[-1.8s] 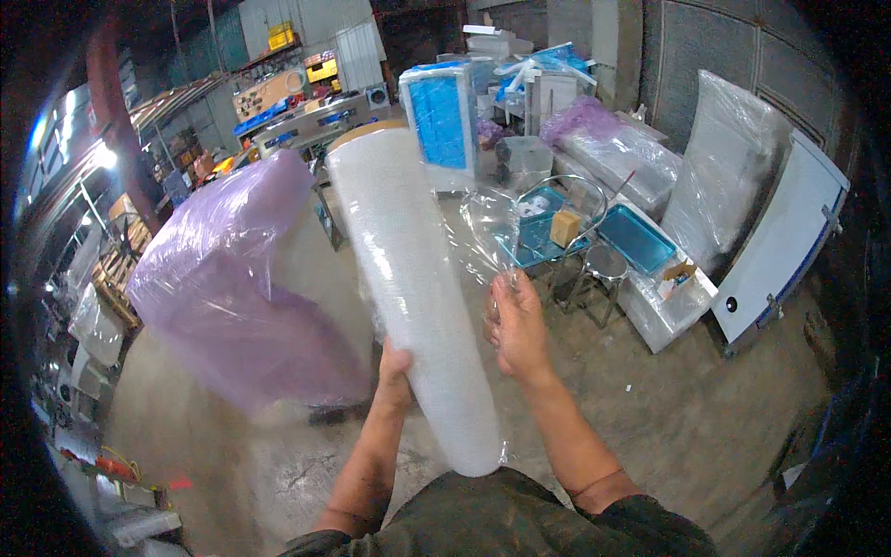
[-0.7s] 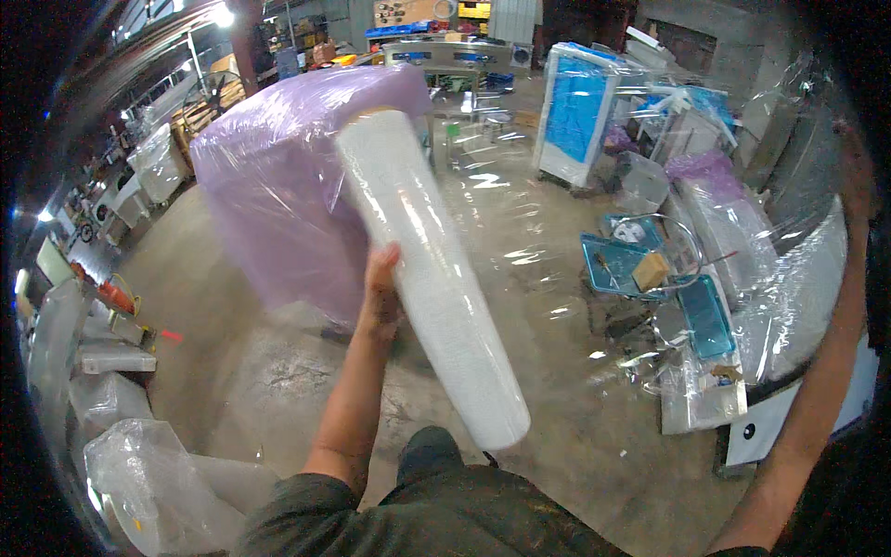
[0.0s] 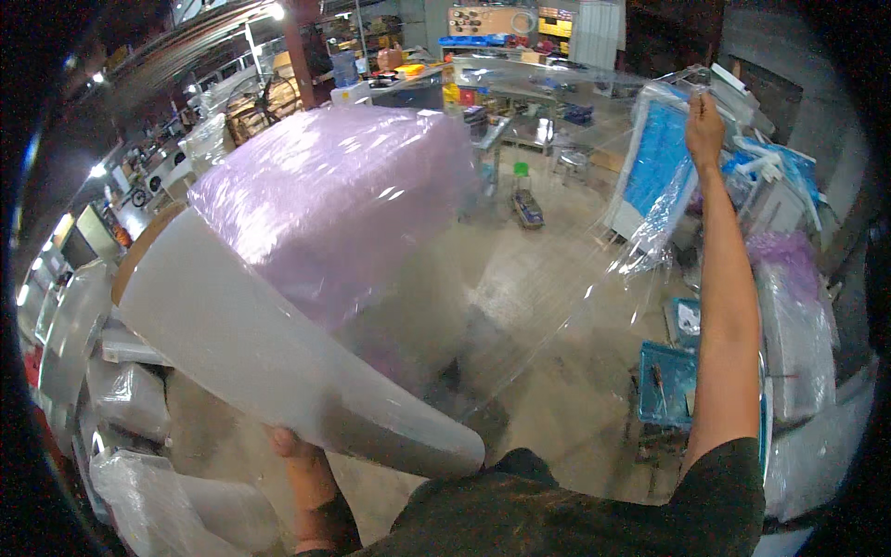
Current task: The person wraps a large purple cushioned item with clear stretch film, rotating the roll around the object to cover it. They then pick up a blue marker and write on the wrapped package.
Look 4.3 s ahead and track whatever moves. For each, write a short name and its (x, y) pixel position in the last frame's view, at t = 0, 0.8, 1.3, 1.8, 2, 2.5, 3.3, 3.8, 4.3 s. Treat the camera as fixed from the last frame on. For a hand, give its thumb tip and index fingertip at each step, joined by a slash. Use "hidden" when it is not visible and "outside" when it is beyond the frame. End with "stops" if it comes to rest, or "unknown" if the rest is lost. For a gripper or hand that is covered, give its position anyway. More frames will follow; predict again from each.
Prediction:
roll of clear stretch film: (278, 362) (325, 355) (344, 292) (345, 329) (353, 336) (353, 356) (369, 341) (372, 312) (371, 308)
left hand: (287, 412)/(281, 383) (330, 346)/(269, 365) (370, 281)/(281, 308) (371, 313)/(297, 387) (381, 320)/(306, 395) (382, 347)/(318, 414) (397, 329)/(334, 400) (397, 291)/(328, 365) (396, 287)/(332, 357)
right hand: (692, 92)/(691, 93) (398, 153)/(398, 160) (414, 134)/(411, 139) (400, 129)/(393, 128) (402, 127)/(401, 124) (400, 119)/(397, 118) (396, 129)/(397, 129) (408, 129)/(397, 125) (413, 132)/(407, 125)

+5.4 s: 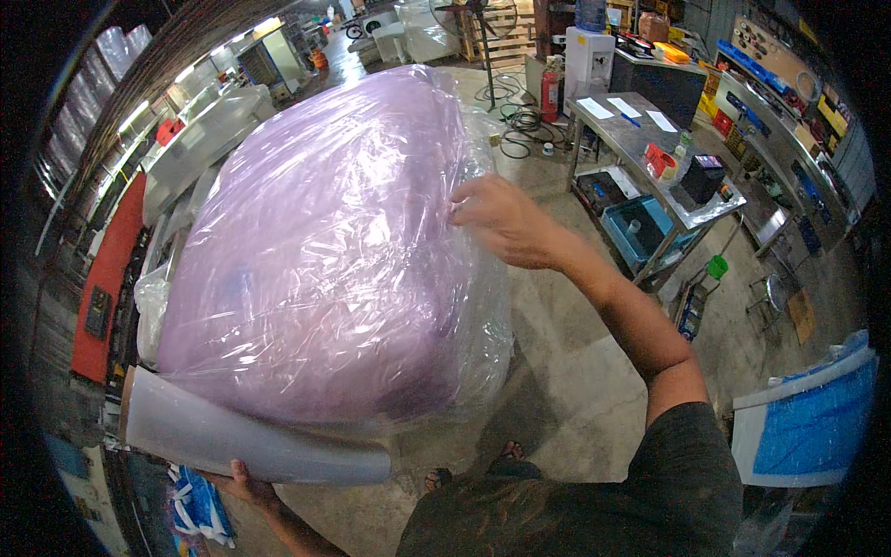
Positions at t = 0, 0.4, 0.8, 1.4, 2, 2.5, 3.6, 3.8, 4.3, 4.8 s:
roll of clear stretch film: (246, 440) (241, 433) (243, 432) (240, 418) (288, 366) (304, 401) (267, 410) (262, 402) (252, 394) (233, 338)
left hand: (234, 459)/(191, 455) (225, 448)/(192, 441) (230, 443)/(196, 435) (231, 432)/(198, 425) (243, 431)/(200, 388) (193, 440)/(166, 412) (160, 392)/(155, 363) (163, 380)/(159, 353) (168, 338)/(174, 311) (184, 273)/(193, 253)
right hand: (472, 231)/(463, 223) (466, 249)/(455, 238) (452, 228)/(461, 213) (539, 257)/(553, 241) (402, 412)/(385, 413) (412, 434)/(394, 426) (336, 491)/(352, 469) (329, 492)/(347, 472) (277, 454)/(300, 444) (233, 378)/(256, 384)

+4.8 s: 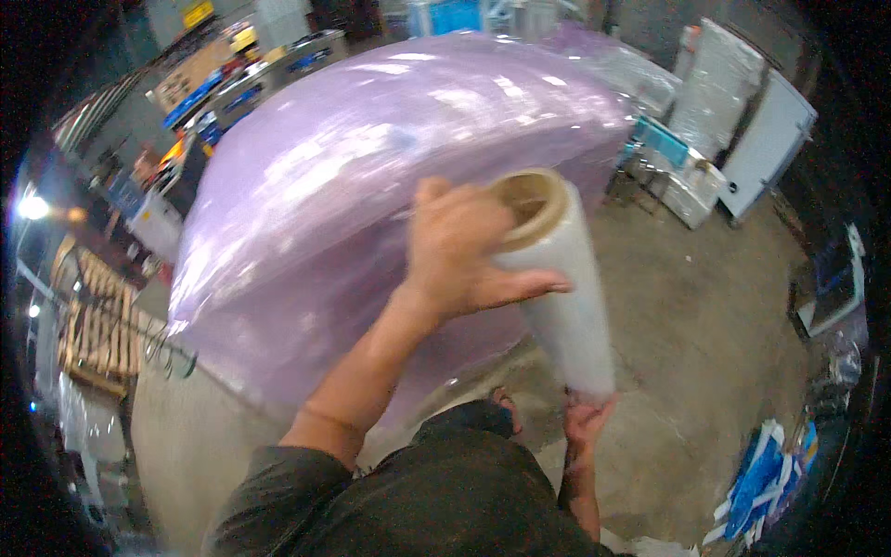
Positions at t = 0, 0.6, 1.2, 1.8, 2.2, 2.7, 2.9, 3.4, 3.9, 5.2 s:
roll of clear stretch film: (564, 278) (413, 453) (269, 348) (281, 347) (220, 313) (190, 241) (254, 206) (233, 211) (275, 167) (379, 63)
left hand: (552, 293)/(496, 245) (234, 494)/(206, 434) (168, 272)/(190, 261) (196, 289)/(201, 254) (166, 223)/(187, 205) (166, 143)/(179, 148) (219, 120)/(233, 121) (240, 120)/(249, 111) (254, 98)/(252, 109) (386, 3)/(387, 10)
right hand: (618, 397)/(598, 378) (461, 531)/(446, 502) (340, 461)/(350, 437) (281, 442)/(307, 434) (215, 368)/(237, 378) (197, 287)/(219, 303) (231, 270)/(247, 283) (263, 232)/(278, 249) (285, 191)/(296, 208) (396, 93)/(393, 110)

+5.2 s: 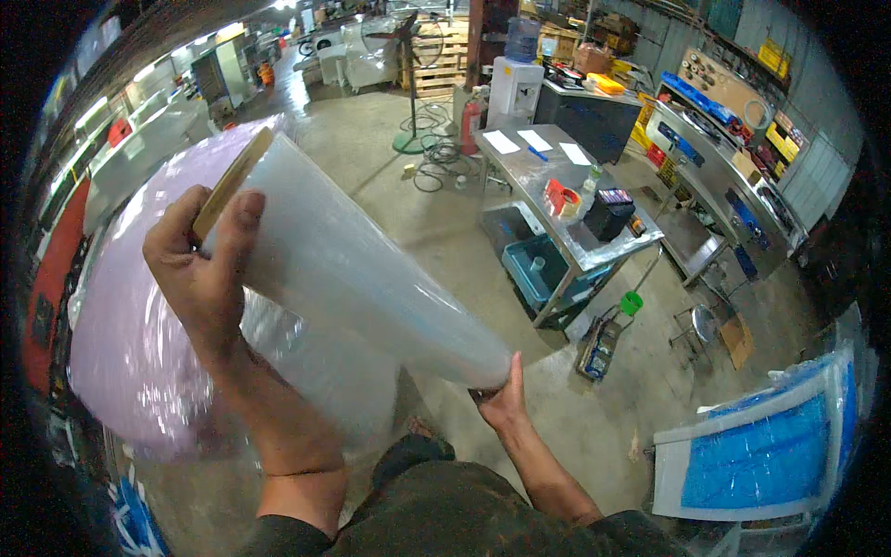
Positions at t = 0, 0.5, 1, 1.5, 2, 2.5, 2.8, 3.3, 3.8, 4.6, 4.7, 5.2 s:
roll of clear stretch film: (362, 272) (344, 335) (396, 414) (413, 447) (379, 487) (241, 411) (268, 410) (204, 463) (174, 399) (193, 374) (194, 366) (202, 316)
left hand: (263, 185)/(250, 204) (166, 303)/(174, 283) (231, 505)/(192, 475) (242, 551)/(199, 511) outside/(194, 538) (139, 436)/(145, 392) (164, 441)/(158, 392) (124, 446)/(116, 415) (113, 385)/(112, 363) (139, 323)/(141, 315) (145, 312)/(150, 304) (171, 261)/(181, 263)
right hand: (525, 353)/(492, 348) (514, 394)/(489, 385) (475, 457)/(455, 438) (478, 461)/(461, 434) (411, 513)/(397, 487) (364, 479)/(354, 457) (381, 495)/(375, 472) (259, 542)/(285, 529) (222, 481)/(236, 468) (199, 412)/(219, 415) (192, 398)/(211, 404) (187, 337)/(200, 348)

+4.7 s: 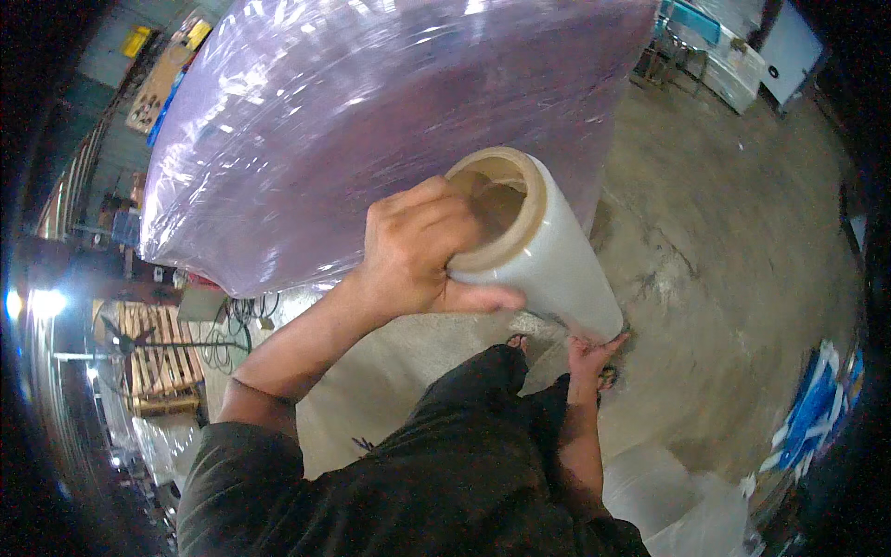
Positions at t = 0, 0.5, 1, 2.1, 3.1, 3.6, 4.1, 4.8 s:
roll of clear stretch film: (550, 251) (466, 314) (351, 394) (317, 327) (314, 260) (288, 207) (294, 166) (337, 119)
left hand: (510, 296)/(459, 244) (355, 344)/(346, 297) (247, 387)/(239, 356) (235, 330)/(230, 318) (248, 241)/(253, 229) (239, 176)/(247, 164) (246, 137)/(253, 130) (287, 86)/(285, 84)
right hand: (626, 333)/(611, 312) (549, 419)/(550, 390) (419, 471)/(431, 448) (374, 382)/(384, 367) (328, 318)/(342, 312) (279, 264)/(300, 261) (288, 217)/(307, 217) (342, 166)/(359, 171)

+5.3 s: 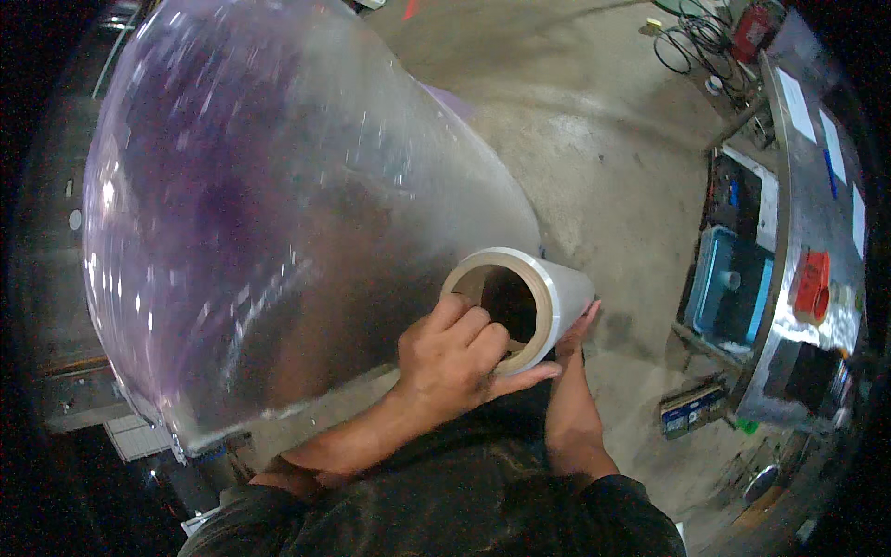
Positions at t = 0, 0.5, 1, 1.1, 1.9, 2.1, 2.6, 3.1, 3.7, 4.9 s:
roll of clear stretch film: (529, 304) (479, 407) (420, 415) (406, 419) (365, 395) (363, 379) (359, 309) (309, 287) (275, 229) (346, 156)
left hand: (537, 372)/(483, 355) (451, 489)/(416, 475) (379, 472)/(354, 451) (364, 469)/(343, 448) (318, 419)/(316, 413) (318, 400)/(314, 392) (296, 323)/(302, 318) (250, 299)/(253, 293) (222, 228)/(225, 221) (294, 134)/(295, 139)
right hand: (603, 301)/(575, 282) (575, 387)/(555, 362) (531, 407)/(525, 385) (516, 412)/(517, 390) (449, 412)/(452, 393) (439, 398)/(442, 379) (398, 347)/(410, 330) (343, 322)/(357, 313) (302, 268)/(318, 263) (346, 169)/(359, 173)

